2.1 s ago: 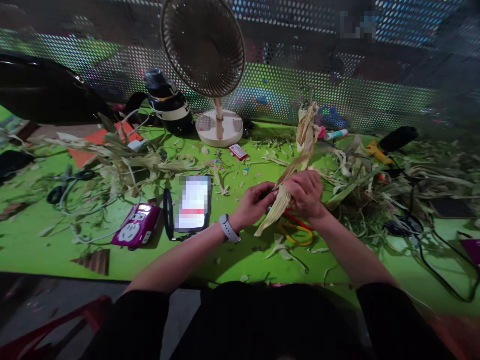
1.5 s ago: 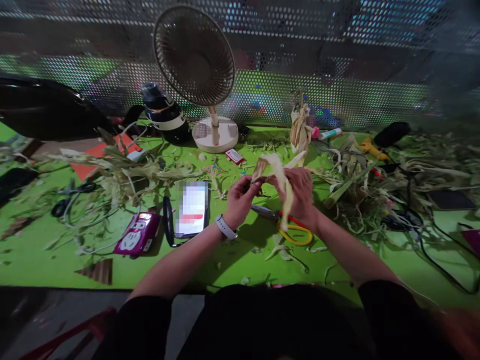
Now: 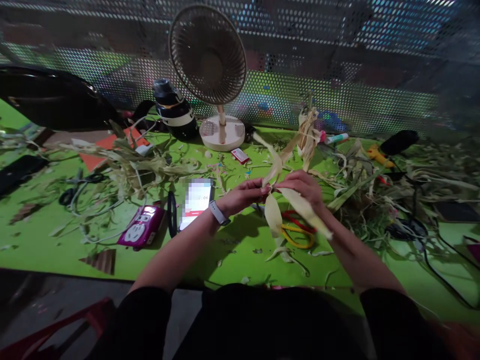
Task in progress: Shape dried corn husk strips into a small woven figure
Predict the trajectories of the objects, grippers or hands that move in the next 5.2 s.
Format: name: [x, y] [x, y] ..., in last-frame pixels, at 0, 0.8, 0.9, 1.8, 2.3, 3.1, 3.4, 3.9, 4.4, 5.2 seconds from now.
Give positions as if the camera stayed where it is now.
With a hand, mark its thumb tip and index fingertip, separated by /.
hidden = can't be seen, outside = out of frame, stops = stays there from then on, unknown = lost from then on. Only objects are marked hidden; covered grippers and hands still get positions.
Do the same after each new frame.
left hand: [271, 192]/[271, 191] [272, 203]/[270, 200] [273, 202]/[271, 200] [273, 187]/[266, 187] [276, 191]/[271, 189] [274, 186]/[272, 187] [274, 189]/[273, 190] [274, 188]/[271, 189] [275, 192]/[270, 196] [272, 196]/[265, 197]
right hand: [281, 191]/[273, 187] [276, 183]/[277, 186] [277, 182]/[279, 185] [294, 173]/[291, 172] [276, 180]/[279, 186] [283, 175]/[289, 185] [276, 180]/[282, 179] [285, 174]/[278, 171] [285, 183]/[271, 176] [268, 193]/[276, 195]

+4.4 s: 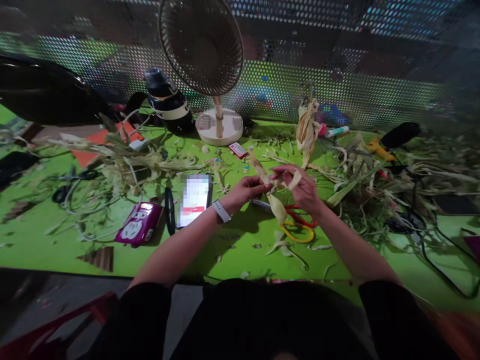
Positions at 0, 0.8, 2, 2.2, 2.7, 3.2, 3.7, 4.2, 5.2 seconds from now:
knotted corn husk strips: [271, 186] [266, 190] [264, 188] [265, 187] [263, 187] [256, 183] [253, 187] [262, 190] [262, 193]
left hand: [274, 187]/[268, 191] [271, 191]/[264, 192] [255, 188]/[257, 180] [256, 189]/[257, 182] [254, 188]/[255, 182] [250, 181]/[246, 181] [251, 184]/[249, 178] [251, 188]/[251, 182] [257, 195]/[254, 192]
right hand: [284, 178]/[270, 171] [267, 188]/[275, 190] [269, 182]/[273, 184] [269, 181]/[273, 184] [267, 181]/[272, 183] [270, 181]/[272, 183] [272, 188]/[274, 191] [271, 186]/[278, 190] [267, 189]/[270, 190]

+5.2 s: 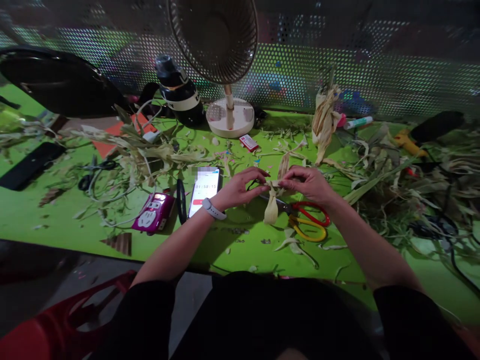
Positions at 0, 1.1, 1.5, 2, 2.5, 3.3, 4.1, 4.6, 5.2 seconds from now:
knotted corn husk strips: [273, 188] [281, 186] [283, 183] [274, 177] [273, 188] [281, 192] [279, 192] [275, 188] [273, 192]
left hand: [268, 189]/[265, 186] [270, 191]/[266, 194] [267, 191]/[262, 195] [262, 180]/[256, 182] [267, 187]/[265, 185] [264, 195]/[274, 190] [275, 194]/[271, 193] [271, 184]/[267, 185] [282, 202]/[278, 193]
right hand: [279, 184]/[282, 185] [275, 191]/[281, 152] [279, 190]/[281, 153] [289, 177]/[278, 164] [286, 179]/[281, 177] [287, 186]/[280, 185] [274, 193]/[268, 186] [281, 181]/[268, 171] [274, 185]/[264, 162]

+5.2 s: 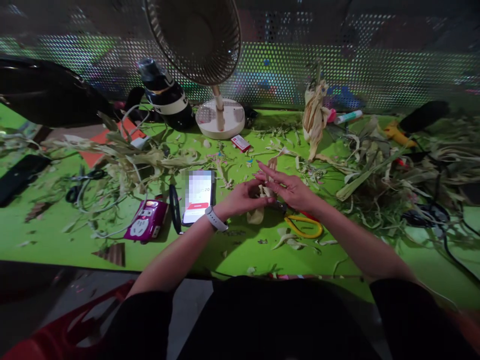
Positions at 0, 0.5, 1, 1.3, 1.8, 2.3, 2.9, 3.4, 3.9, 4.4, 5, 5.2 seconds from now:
knotted corn husk strips: [266, 192] [267, 196] [260, 187] [253, 183] [268, 190] [269, 189] [274, 189] [279, 203] [281, 207] [281, 206] [273, 189] [277, 189]
left hand: [276, 201]/[272, 192] [275, 206]/[273, 210] [271, 194]/[267, 190] [267, 185]/[262, 185] [281, 204]/[276, 202] [278, 197]/[276, 185] [271, 189]/[267, 197] [276, 198]/[271, 207] [279, 203]/[275, 212] [278, 202]/[274, 210] [271, 188]/[267, 196] [270, 190]/[269, 198]
right hand: [266, 185]/[255, 162] [266, 184]/[255, 166] [268, 183]/[274, 189] [269, 179]/[275, 186] [267, 179]/[267, 182] [269, 179]/[267, 181] [262, 187]/[269, 186] [276, 128]/[284, 118] [265, 139]/[259, 134] [280, 133]/[283, 126] [270, 178]/[275, 193] [273, 177]/[281, 193]

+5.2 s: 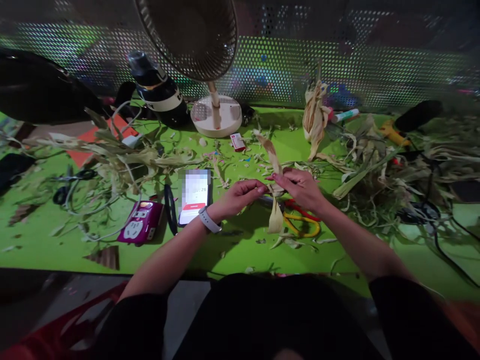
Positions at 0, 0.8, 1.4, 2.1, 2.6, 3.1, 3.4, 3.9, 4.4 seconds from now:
knotted corn husk strips: [275, 189] [272, 189] [272, 192] [273, 189] [274, 203] [274, 208] [276, 212] [259, 176] [251, 178]
left hand: [268, 190]/[267, 198] [265, 190]/[266, 190] [264, 195]/[273, 190] [275, 192]/[277, 195] [289, 207]/[274, 214] [285, 210]/[274, 220] [289, 218]/[283, 231] [257, 176]/[270, 170] [254, 172]/[261, 170]
right hand: [271, 178]/[279, 194] [278, 184]/[274, 187] [270, 179]/[276, 186] [272, 176]/[279, 184] [270, 177]/[271, 179] [274, 173]/[270, 186] [263, 187]/[272, 192] [255, 203]/[261, 206] [255, 208]/[264, 214]

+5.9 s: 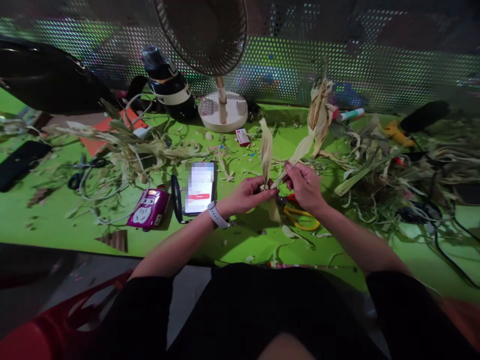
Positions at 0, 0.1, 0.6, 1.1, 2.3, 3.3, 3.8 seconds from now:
knotted corn husk strips: [270, 187] [269, 187] [272, 185] [270, 183] [279, 184] [257, 167] [258, 171]
left hand: [279, 193]/[275, 195] [277, 190]/[275, 192] [270, 180]/[268, 196] [272, 183]/[264, 195] [276, 186]/[281, 199] [256, 164]/[269, 164] [258, 168]/[267, 169]
right hand: [285, 162]/[288, 181] [285, 160]/[287, 179] [289, 158]/[289, 177] [289, 157]/[287, 174] [283, 159]/[278, 170] [275, 178]/[269, 179] [277, 170]/[279, 175]

